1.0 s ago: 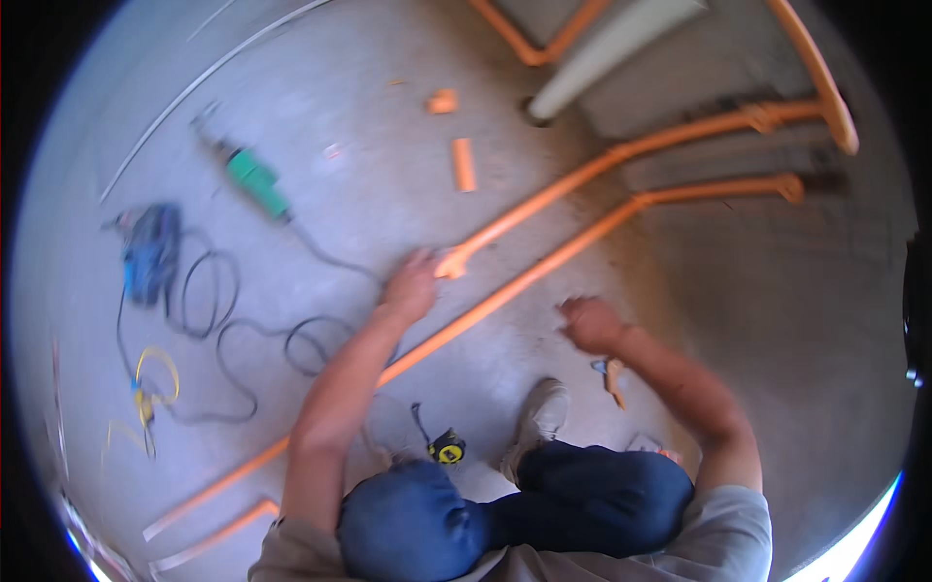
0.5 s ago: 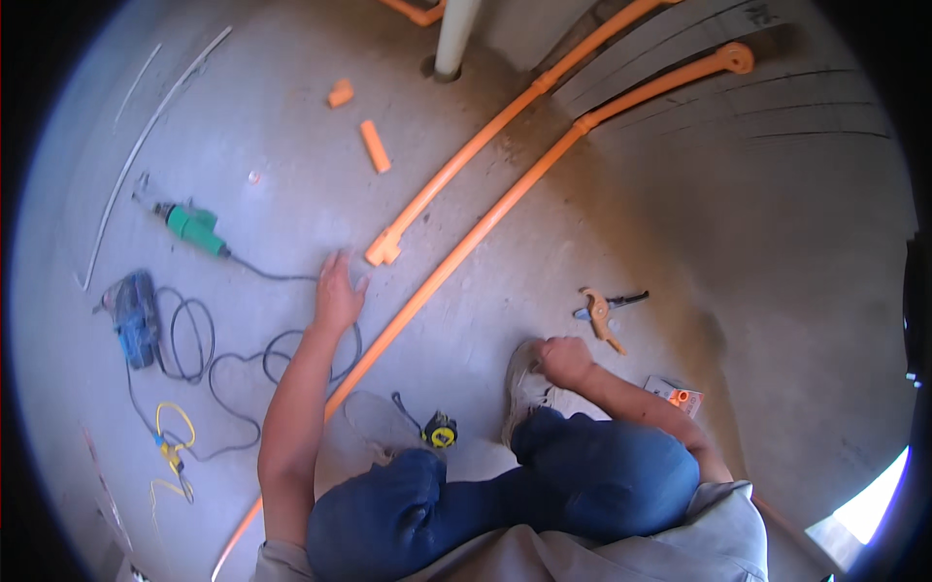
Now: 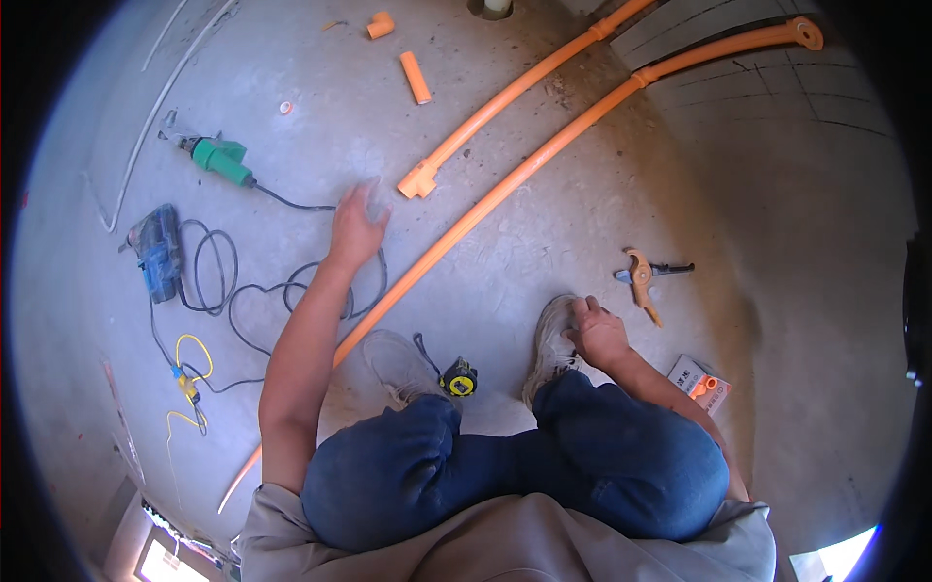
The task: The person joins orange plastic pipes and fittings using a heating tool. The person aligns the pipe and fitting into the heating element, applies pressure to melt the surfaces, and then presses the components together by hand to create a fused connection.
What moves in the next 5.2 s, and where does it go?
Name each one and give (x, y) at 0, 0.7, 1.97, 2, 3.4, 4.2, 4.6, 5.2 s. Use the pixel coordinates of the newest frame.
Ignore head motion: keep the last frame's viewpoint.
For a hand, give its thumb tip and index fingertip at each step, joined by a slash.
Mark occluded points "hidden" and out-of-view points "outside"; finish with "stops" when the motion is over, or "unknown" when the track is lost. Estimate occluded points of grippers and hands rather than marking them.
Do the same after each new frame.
short orange pipe piece: (415, 77) (415, 77) (418, 75) (417, 78) (494, 146) (471, 174) (467, 180) (456, 191)
left hand: (387, 207)/(375, 179) (386, 152)/(391, 124) (416, 222)/(397, 186) (415, 220)/(396, 183) (411, 192)/(433, 142) stops
right hand: (569, 332)/(579, 308) (566, 331)/(583, 303) (420, 97)/(439, 90) (421, 96)/(437, 90) (508, 161)/(517, 159) (484, 192)/(502, 185) (481, 203)/(494, 193) (477, 211)/(488, 203)

